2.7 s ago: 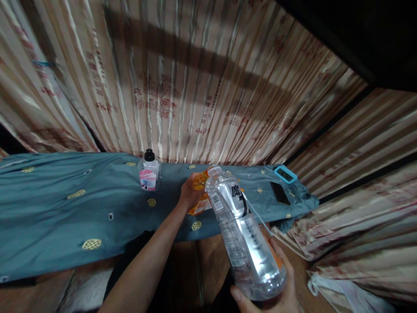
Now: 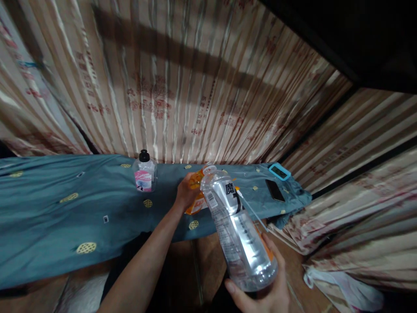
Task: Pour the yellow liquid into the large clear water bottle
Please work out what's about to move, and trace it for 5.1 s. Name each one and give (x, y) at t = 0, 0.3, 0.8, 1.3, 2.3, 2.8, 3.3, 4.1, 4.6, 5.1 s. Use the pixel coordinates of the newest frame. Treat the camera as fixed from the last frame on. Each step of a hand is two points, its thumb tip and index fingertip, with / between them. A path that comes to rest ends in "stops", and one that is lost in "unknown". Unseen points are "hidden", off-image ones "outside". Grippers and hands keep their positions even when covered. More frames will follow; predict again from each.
right hand: (233, 269)/(262, 240) (231, 268)/(262, 239) (230, 268)/(263, 239) (230, 268)/(263, 240) (239, 269)/(262, 242) (238, 269)/(257, 247) (237, 277)/(250, 250) (244, 281)/(250, 249) (241, 278)/(254, 251) (237, 290)/(252, 258)

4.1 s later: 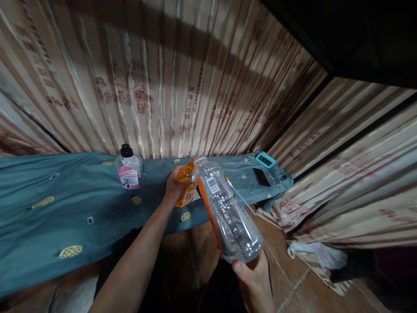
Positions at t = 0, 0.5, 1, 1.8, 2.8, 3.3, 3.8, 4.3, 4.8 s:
right hand: (232, 260)/(238, 232) (229, 258)/(241, 234) (227, 269)/(241, 240) (228, 260)/(244, 240) (229, 255)/(244, 237) (228, 262)/(241, 230) (226, 258)/(241, 240) (226, 261)/(240, 234) (228, 258)/(241, 231)

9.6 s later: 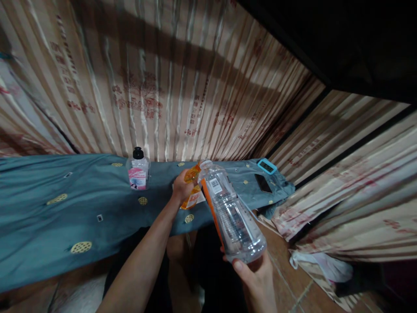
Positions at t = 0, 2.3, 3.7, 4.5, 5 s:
right hand: (230, 258)/(242, 236) (239, 259)/(246, 229) stops

